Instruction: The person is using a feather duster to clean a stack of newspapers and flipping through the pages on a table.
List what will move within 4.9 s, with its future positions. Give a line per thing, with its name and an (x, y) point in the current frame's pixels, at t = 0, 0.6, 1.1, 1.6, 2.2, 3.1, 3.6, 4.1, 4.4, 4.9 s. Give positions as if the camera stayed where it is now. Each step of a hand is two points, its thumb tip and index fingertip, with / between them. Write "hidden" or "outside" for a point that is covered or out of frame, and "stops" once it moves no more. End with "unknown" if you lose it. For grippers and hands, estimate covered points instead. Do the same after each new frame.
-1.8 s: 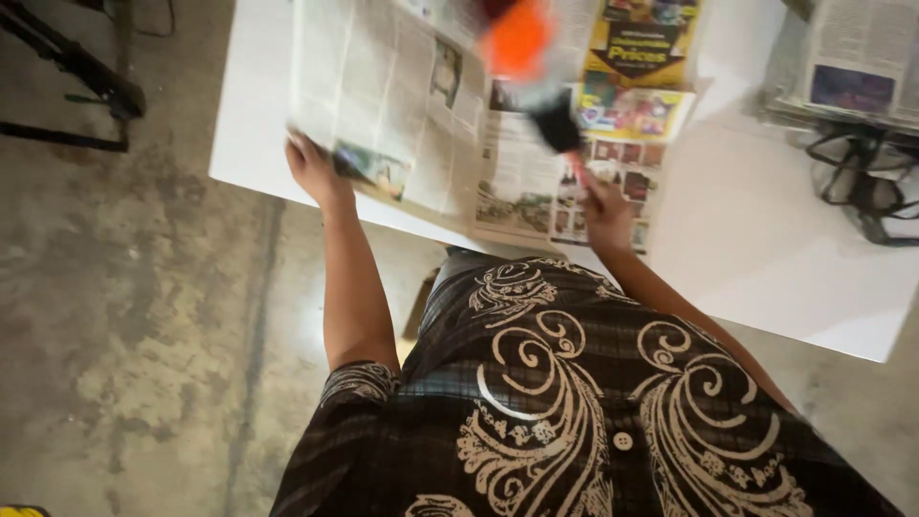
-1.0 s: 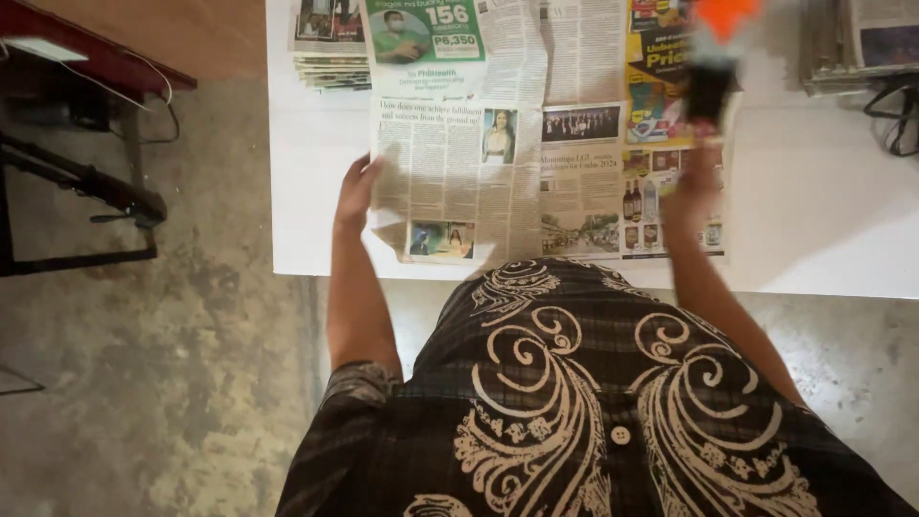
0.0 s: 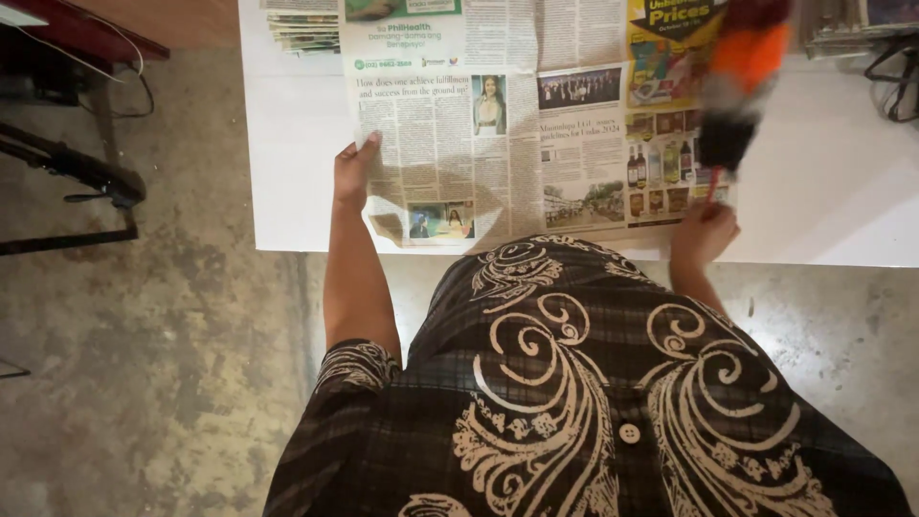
multicolored feather duster: (737, 98) (684, 78) (678, 72) (552, 83) (671, 42) (523, 130) (737, 106) (716, 98) (751, 60) (610, 37)
open newspaper: (538, 75) (550, 66) (541, 77) (544, 86) (548, 84) (553, 83) (545, 79) (551, 82) (569, 71) (554, 84)
left hand: (375, 139)/(378, 142) (387, 142)/(386, 161) (389, 154)/(338, 133) (483, 114)/(458, 80) (378, 154)/(379, 152) (372, 156)/(377, 153) (360, 156)/(357, 141) (381, 142)/(376, 145) (398, 143)/(387, 153) (439, 116)/(408, 86)
right hand: (705, 199)/(707, 204) (702, 163)/(718, 178) (645, 176)/(652, 185) (552, 174)/(564, 181) (630, 166)/(643, 144) (612, 209)/(606, 193) (728, 221)/(732, 196) (658, 200)/(702, 208) (691, 178)/(723, 177) (562, 176)/(576, 173)

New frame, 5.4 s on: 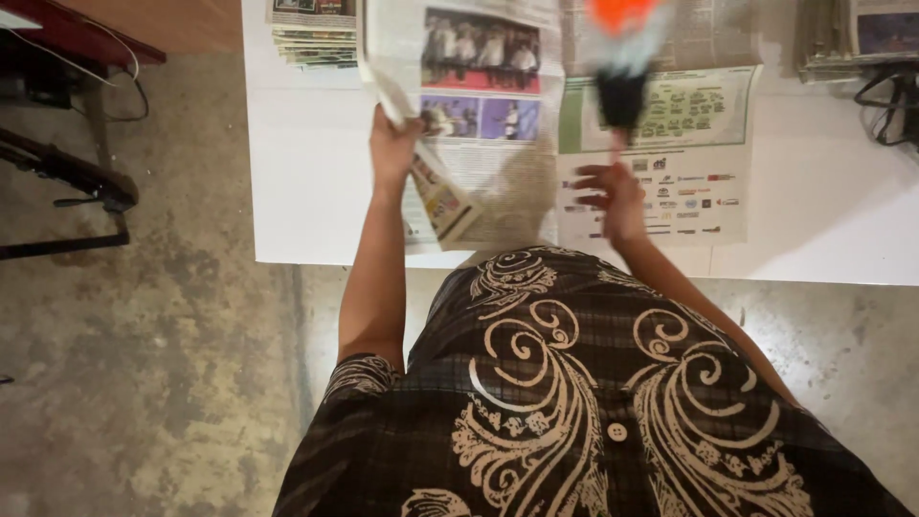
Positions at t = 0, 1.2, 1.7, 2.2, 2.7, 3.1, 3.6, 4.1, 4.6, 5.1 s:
multicolored feather duster: (623, 52) (766, 15) (611, 168) (551, 175) (744, 76) (747, 72) (767, 67) (711, 27) (437, 124) (707, 27)
open newspaper: (560, 86) (573, 86) (581, 84) (576, 80) (573, 76) (575, 78) (577, 76) (572, 78) (587, 87) (558, 85)
left hand: (422, 125)/(399, 102) (400, 144)/(395, 155) (400, 138)/(401, 150) (394, 135)/(394, 141) (392, 138)/(392, 144) (394, 139)/(394, 144) (394, 138)/(394, 144) (392, 143)/(389, 133) (434, 129)/(406, 100) (392, 136)/(380, 132)
right hand: (612, 167)/(589, 169) (712, 147)/(726, 114) (678, 242)/(669, 222) (644, 231)/(637, 218) (722, 201)/(717, 212) (698, 194)/(741, 191) (720, 196)/(751, 189) (651, 166)/(657, 158) (525, 214)/(529, 204) (659, 156)/(661, 143)

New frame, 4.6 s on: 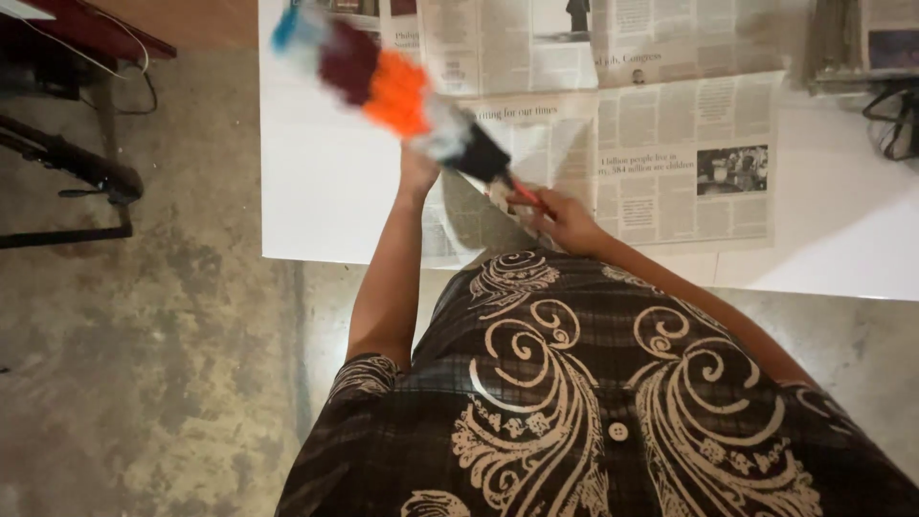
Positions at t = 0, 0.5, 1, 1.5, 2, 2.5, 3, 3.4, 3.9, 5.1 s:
multicolored feather duster: (442, 129) (711, 31) (485, 54) (775, 47) (662, 45) (691, 113) (650, 106) (783, 82) (782, 69) (594, 24)
open newspaper: (592, 92) (562, 89) (576, 85) (570, 84) (572, 77) (567, 74) (574, 73) (573, 74) (579, 73) (587, 71)
left hand: (439, 135)/(411, 106) (397, 142)/(385, 137) (406, 131)/(392, 127) (389, 127)/(369, 118) (395, 126)/(371, 113) (388, 123)/(362, 110) (393, 128)/(361, 110) (413, 145)/(369, 115) (426, 160)/(413, 129) (424, 133)/(423, 134)
right hand: (530, 218)/(534, 208) (663, 160)/(665, 147) (578, 157)/(573, 155) (745, 184)/(754, 148) (677, 175)/(676, 174) (725, 227)/(725, 200) (696, 215)/(698, 185) (733, 194)/(777, 200) (735, 193)/(779, 183) (589, 152)/(596, 151)

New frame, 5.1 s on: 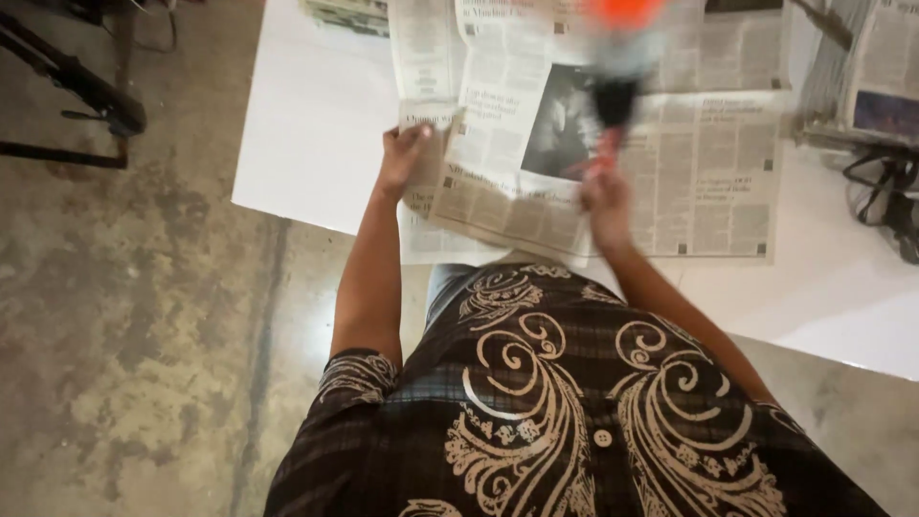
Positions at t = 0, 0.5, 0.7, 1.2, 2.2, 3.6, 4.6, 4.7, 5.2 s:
multicolored feather duster: (620, 52) (525, 108) (487, 127) (767, 85) (801, 116) (440, 161) (460, 69) (470, 70) (786, 59)
open newspaper: (603, 95) (585, 99) (589, 105) (581, 95) (576, 89) (611, 102) (582, 87) stops
left hand: (432, 128)/(429, 129) (422, 130)/(410, 134) (427, 144)/(409, 138) (401, 133)/(400, 132) (395, 133)/(397, 134) (503, 120)/(445, 68) (402, 150)/(396, 144) stops
right hand: (595, 174)/(602, 175) (565, 213)/(564, 195) (571, 200)/(564, 180) (738, 199)/(746, 174) (713, 224)/(745, 233) (526, 243)/(522, 216) (565, 155)/(546, 120) (569, 150)/(556, 120) (739, 193)/(752, 149)

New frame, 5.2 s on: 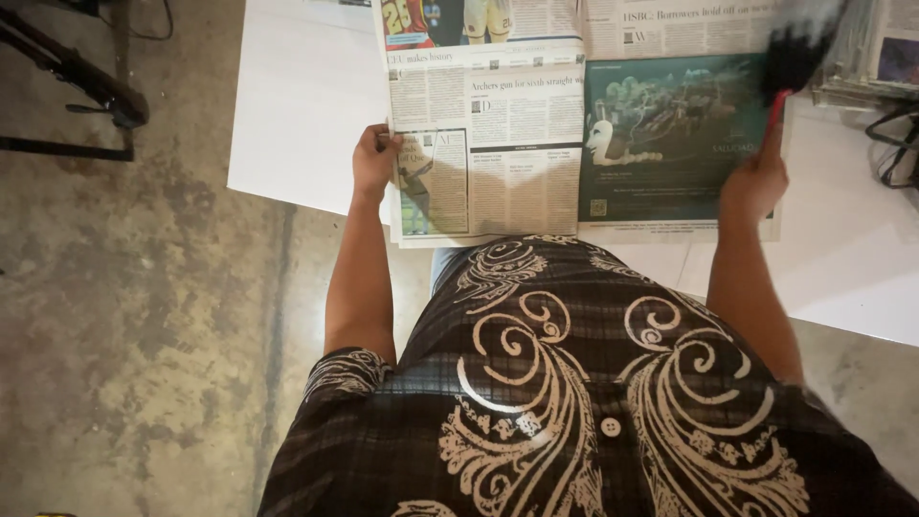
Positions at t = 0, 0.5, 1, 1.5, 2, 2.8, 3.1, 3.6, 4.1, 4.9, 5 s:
multicolored feather duster: (810, 17) (623, 159) (514, 151) (777, 10) outside (802, 38) (718, 4) (600, 8) (719, 4) outside (769, 4)
left hand: (397, 139)/(392, 131) (392, 133)/(383, 127) (390, 133)/(382, 127) (393, 138)/(388, 134) (393, 142)/(388, 138) (392, 141)/(380, 133) (442, 122)/(411, 84) (461, 112)/(438, 78) (404, 113)/(397, 123) (393, 141)/(390, 150) (394, 142)/(392, 150)
right hand: (756, 167)/(770, 118) (678, 255)/(680, 258) (616, 209)/(596, 189) (737, 149)/(742, 123) (722, 130)/(717, 76) (686, 185)/(716, 181) (626, 170)/(642, 167) (589, 169)/(577, 165) (652, 156)/(669, 120) (744, 141)/(757, 108) (727, 152)/(739, 118)

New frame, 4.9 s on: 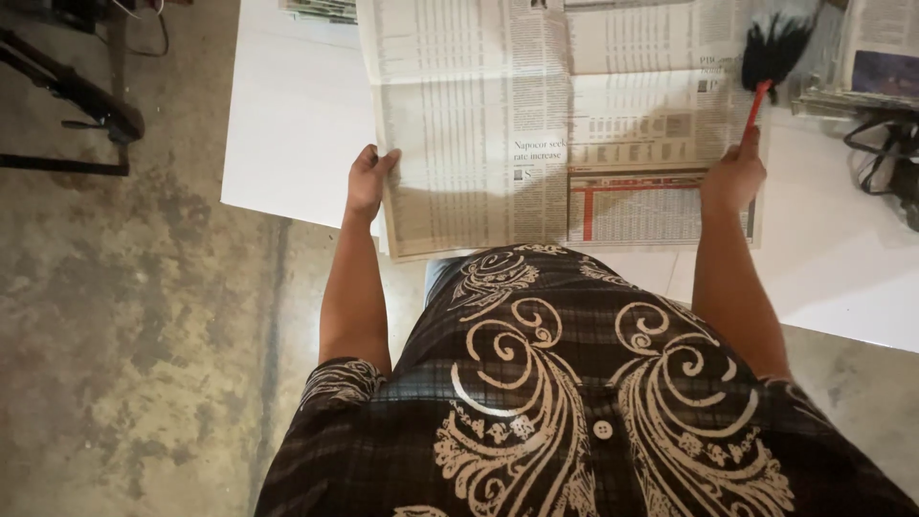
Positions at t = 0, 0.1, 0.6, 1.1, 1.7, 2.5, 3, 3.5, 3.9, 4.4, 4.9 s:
multicolored feather duster: (784, 20) (757, 26) (637, 153) (786, 75) (745, 59) (485, 114) (595, 27) (725, 30) (761, 35) (904, 96) (897, 106)
open newspaper: (570, 78) (573, 80) (571, 69) (572, 69) (571, 70) (539, 89) (534, 88) (535, 88) (541, 88) (605, 91) (564, 78)
left hand: (392, 154)/(390, 163) (394, 155)/(391, 163) (394, 148)/(391, 157) (393, 147)/(388, 159) (399, 148)/(390, 154) (561, 126)/(549, 82) (545, 118)/(542, 60) (566, 115)/(525, 48) (569, 130)/(517, 55) (475, 121)/(474, 105) (378, 143)/(377, 142)
right hand: (736, 156)/(748, 124) (719, 166)/(730, 134) (697, 244)/(695, 225) (704, 212)/(746, 209) (674, 207)/(729, 190) (560, 215)/(560, 189) (604, 174)/(625, 188) (613, 175)/(646, 176) (636, 168)/(664, 178) (754, 173)/(761, 183) (764, 206)/(780, 210)

